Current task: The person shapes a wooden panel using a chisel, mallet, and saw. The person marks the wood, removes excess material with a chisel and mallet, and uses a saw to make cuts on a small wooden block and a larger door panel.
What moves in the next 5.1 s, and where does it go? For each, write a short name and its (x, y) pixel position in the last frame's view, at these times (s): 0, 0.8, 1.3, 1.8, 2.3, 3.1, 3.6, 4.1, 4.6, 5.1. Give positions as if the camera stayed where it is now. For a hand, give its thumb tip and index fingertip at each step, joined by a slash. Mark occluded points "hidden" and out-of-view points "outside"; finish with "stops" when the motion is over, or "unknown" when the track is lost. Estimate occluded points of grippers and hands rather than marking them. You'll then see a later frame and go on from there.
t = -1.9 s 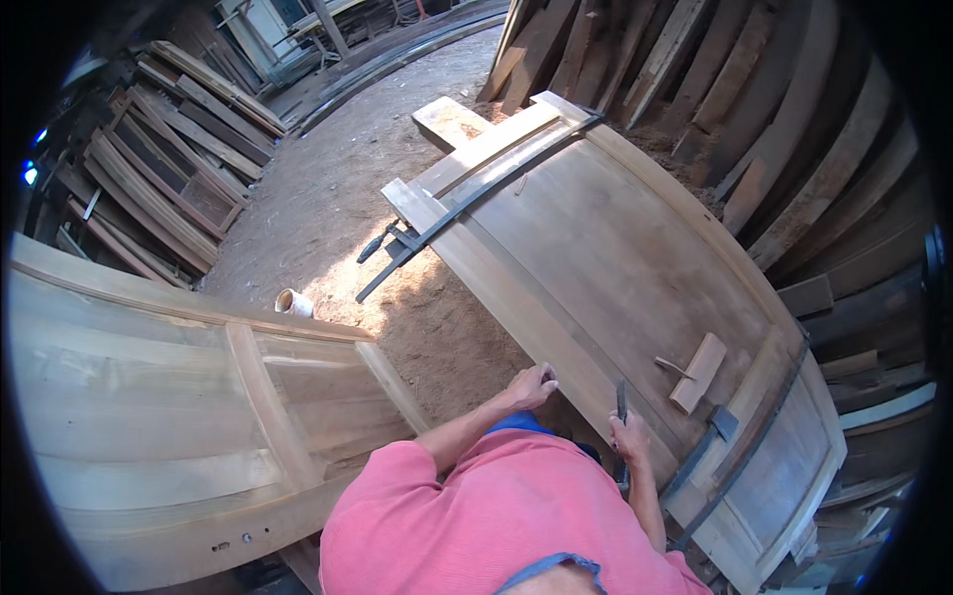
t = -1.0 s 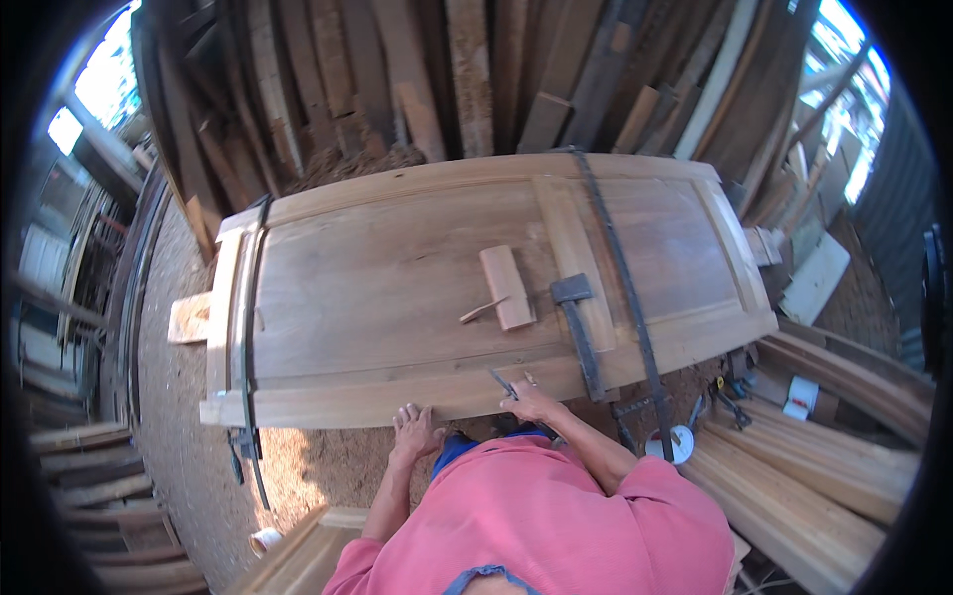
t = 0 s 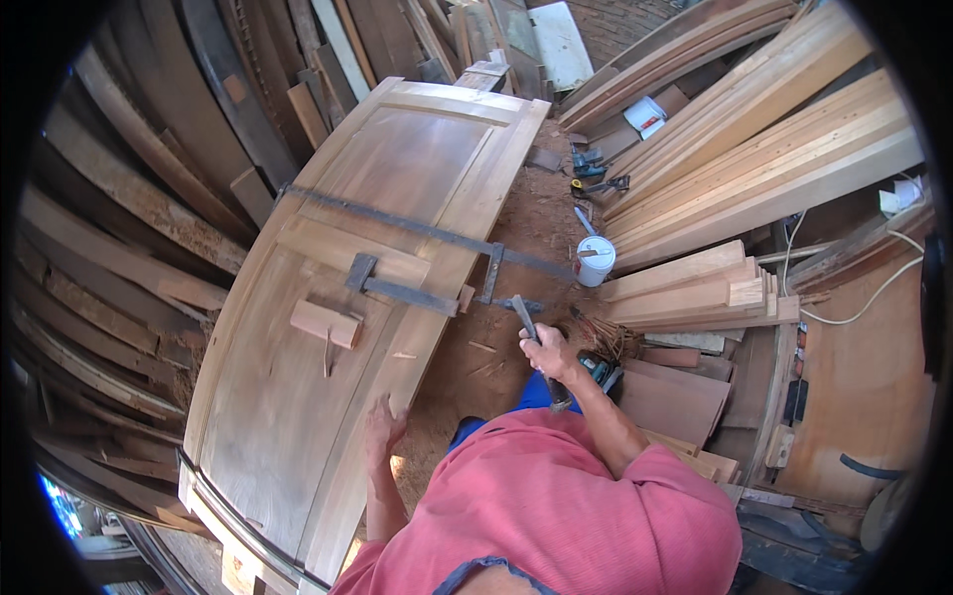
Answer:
metal chisel with dark handle: (538, 345) (660, 260) (623, 212) (587, 190) (573, 111) (475, 115) (484, 98) stops
left hand: (407, 408)/(385, 394) (480, 246)/(455, 253) (494, 259)/(467, 264) (490, 250)/(475, 256) (478, 268)/(467, 280) (452, 114)/(439, 111) (488, 75)/(472, 74) (487, 85)/(471, 81) (487, 80)/(469, 75) (490, 72)/(471, 71)
right hand: (523, 342)/(524, 339) (647, 261)/(648, 264) (610, 217)/(611, 221) (585, 195)/(587, 197) (565, 114)/(567, 116) (477, 127)/(473, 125) (552, 85)/(556, 88) (602, 84)/(605, 87) (582, 102)/(590, 106) (572, 116)/(583, 127)

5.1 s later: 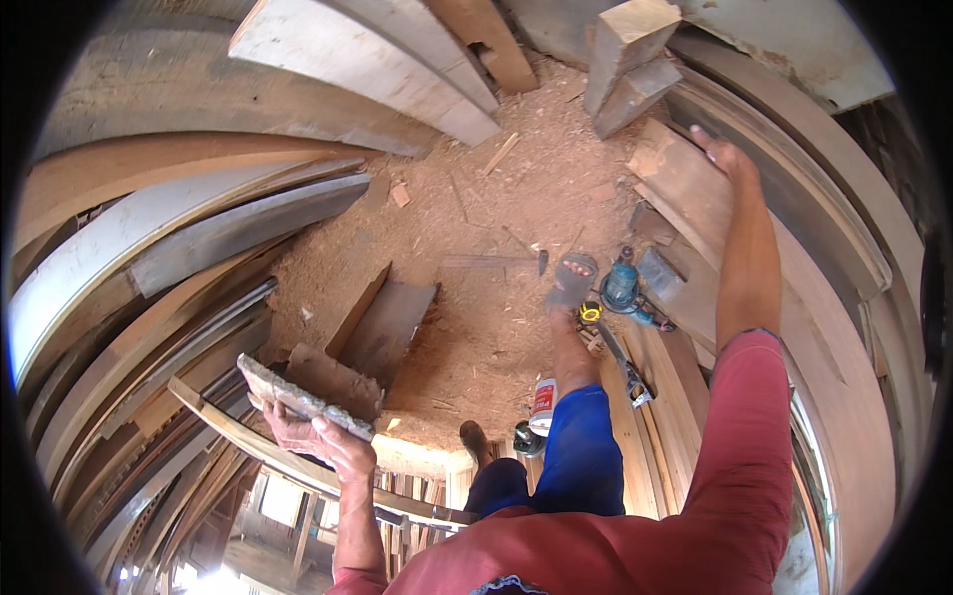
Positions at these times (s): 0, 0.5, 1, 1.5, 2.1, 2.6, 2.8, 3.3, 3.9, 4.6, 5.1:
right hand: (690, 130)/(704, 148) (657, 110)/(688, 91) (696, 137)/(712, 151) (711, 154)/(728, 164) (698, 130)/(707, 138) (693, 131)/(709, 144) (698, 135)/(715, 146) (700, 133)/(718, 148) (738, 173)/(752, 180) (675, 113)/(696, 126) (731, 161)/(735, 168)

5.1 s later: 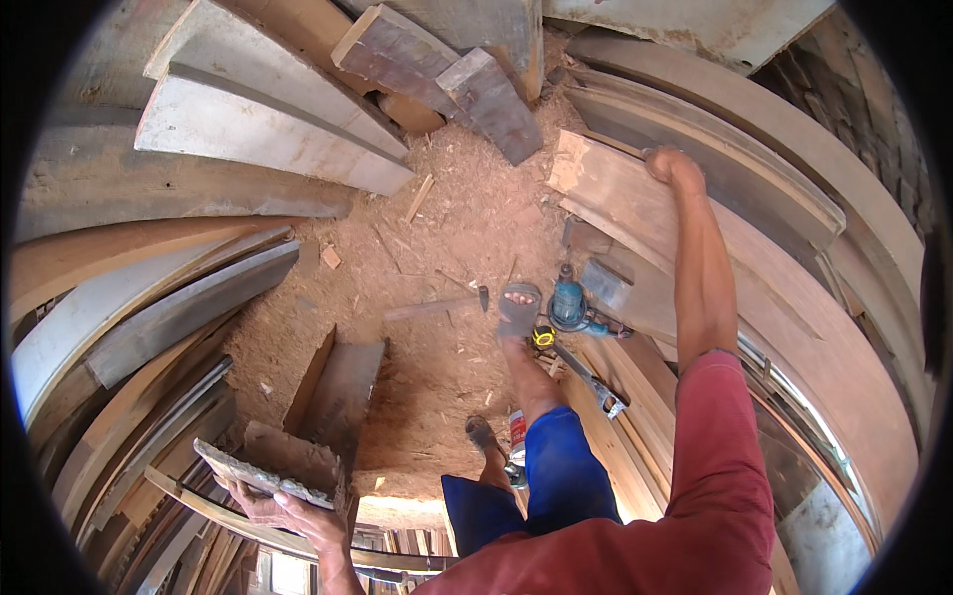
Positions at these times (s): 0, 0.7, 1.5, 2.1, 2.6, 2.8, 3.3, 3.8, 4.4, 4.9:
small flat wooden board with angled end: hidden hidden (584, 200) (357, 553) (358, 585) (370, 593) (399, 594) (397, 576) (375, 548) (327, 522)
left hand: (276, 489)/(234, 481) (278, 497)/(236, 484) (301, 460)/(247, 467) (305, 560)/(287, 519) (342, 589)/(325, 580) (349, 592)/(344, 586) (393, 587)/(397, 588) (414, 582)/(395, 588) (394, 552)/(368, 550) (349, 528)/(324, 529)
right hand: (656, 153)/(661, 159) (637, 143)/(645, 156) (672, 245)/(651, 252) (442, 569)/(448, 555) (393, 590)/(406, 582) outside/(404, 594) outside (390, 568)/(401, 566) (423, 553)/(422, 540) (567, 499)/(567, 493)

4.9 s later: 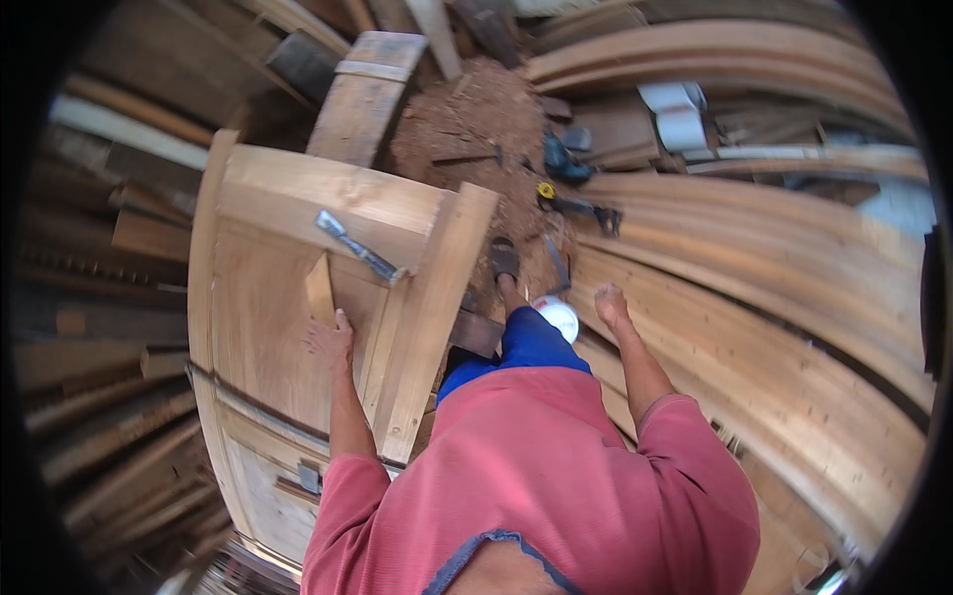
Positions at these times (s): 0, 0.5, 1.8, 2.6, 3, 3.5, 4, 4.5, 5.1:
small flat wooden board with angled end: (320, 295) (306, 293) (309, 297) (358, 123) (338, 108) (338, 106) (334, 107) (343, 100) (336, 97)
hand saw with black handle: (587, 210) (587, 210) (574, 181) (478, 47) (391, 58) (359, 73) (350, 76) (361, 77) (331, 89)
left hand: (340, 315)/(309, 316) (323, 308)/(295, 317) (318, 317)/(300, 319) (350, 134)/(341, 131) (337, 118)/(326, 114) (355, 116)/(327, 116) (323, 126)/(318, 125) (340, 120)/(333, 114) (336, 117)/(327, 115)
right hand: (594, 293)/(594, 295) (570, 384)/(568, 392) (576, 215)/(582, 219) (526, 57)/(511, 49) (431, 45)/(424, 35) (378, 50)/(373, 47) (362, 44)/(354, 45) (365, 52)/(361, 55) (339, 63)/(332, 68)

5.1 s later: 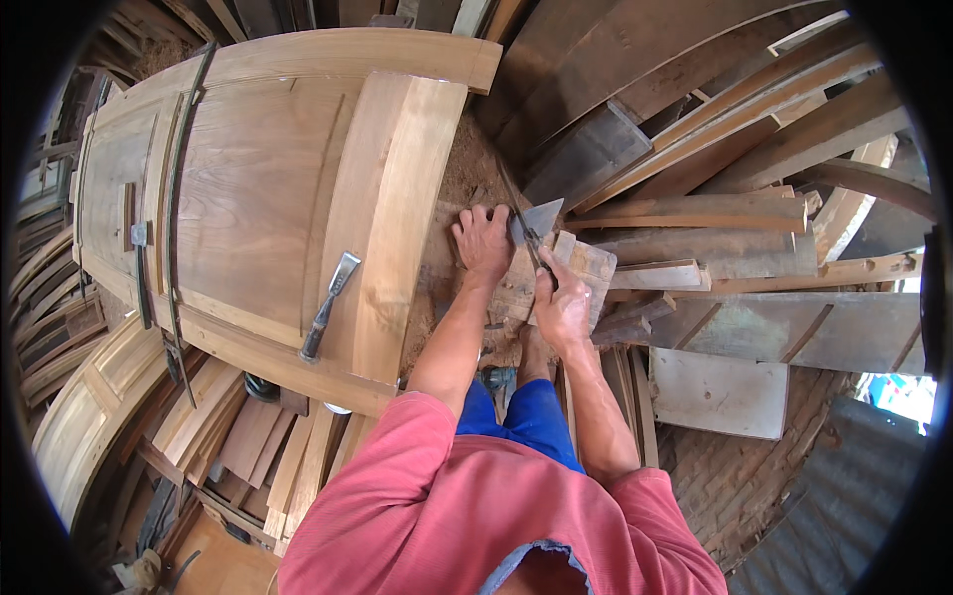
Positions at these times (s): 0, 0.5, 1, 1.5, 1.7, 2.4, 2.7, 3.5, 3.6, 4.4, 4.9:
small flat wooden board with angled end: (526, 225) (519, 227) (517, 227) (521, 227) (530, 221) (523, 227) (528, 234) (508, 212) (511, 213) (532, 217) (528, 216)
hand saw with black handle: (529, 235) (524, 234) (532, 263) (543, 278) (510, 205) (544, 279) (537, 264) (522, 232) (520, 236) (512, 195) (504, 197)
left hand: (498, 226)/(501, 215) (495, 222)/(492, 214) (495, 223)/(491, 219) (494, 224)/(491, 218) (500, 225)/(496, 216) (496, 222)/(492, 219) (502, 225)/(497, 221) (485, 208)/(482, 204) (483, 213)/(481, 208) (496, 219)/(492, 215) (496, 221)/(492, 218)
right hand: (547, 279)/(547, 259) (551, 278)/(550, 259) (558, 304)/(556, 282) (565, 321)/(563, 297) (535, 241)/(534, 226) (559, 314)/(559, 292) (555, 302)/(553, 283) (548, 277)/(547, 256) (547, 287)/(545, 264) (538, 244)/(534, 228) (533, 243)/(529, 226)

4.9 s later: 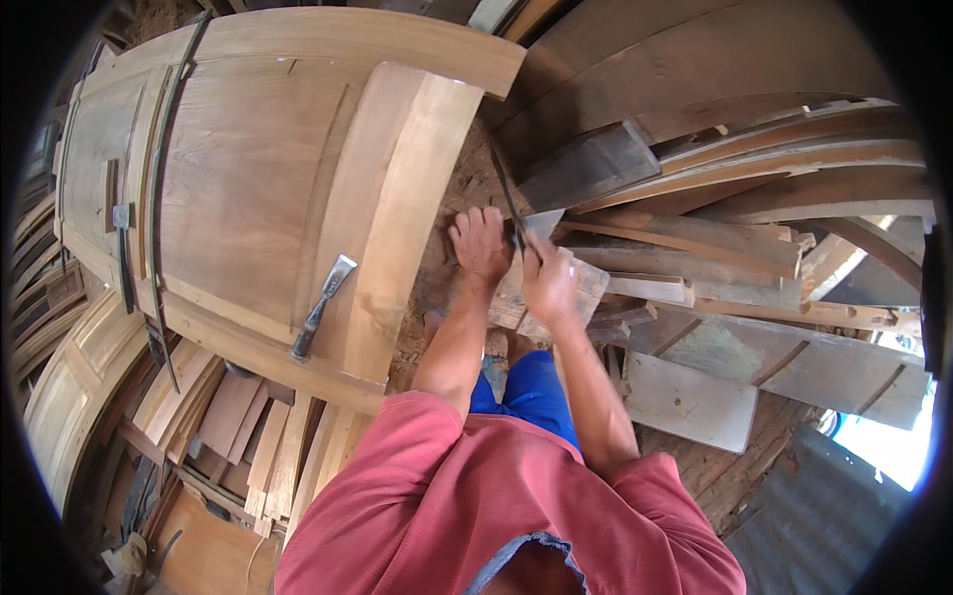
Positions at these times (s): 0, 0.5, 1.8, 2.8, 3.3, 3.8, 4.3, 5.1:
small flat wooden board with angled end: (530, 228) (521, 232) (524, 234) (528, 233) (525, 206) (523, 194) (519, 205) (519, 251)
hand saw with black handle: (512, 213) (530, 277) (539, 301) (518, 222) (543, 257) (544, 245) (553, 286) (567, 282)
left hand: (498, 229)/(493, 226) (493, 221)/(488, 220) (495, 225)/(492, 219) (500, 219)/(489, 214) (500, 203)/(489, 194) (501, 197)/(489, 190) (496, 239)/(492, 199) (495, 260)/(487, 249)
right hand: (537, 263)/(534, 244) (550, 316)/(548, 293) (554, 343)/(552, 314) (532, 281)/(533, 248) (568, 298)/(563, 280) (567, 301)/(572, 270) (558, 326)/(565, 297) (572, 331)/(580, 302)

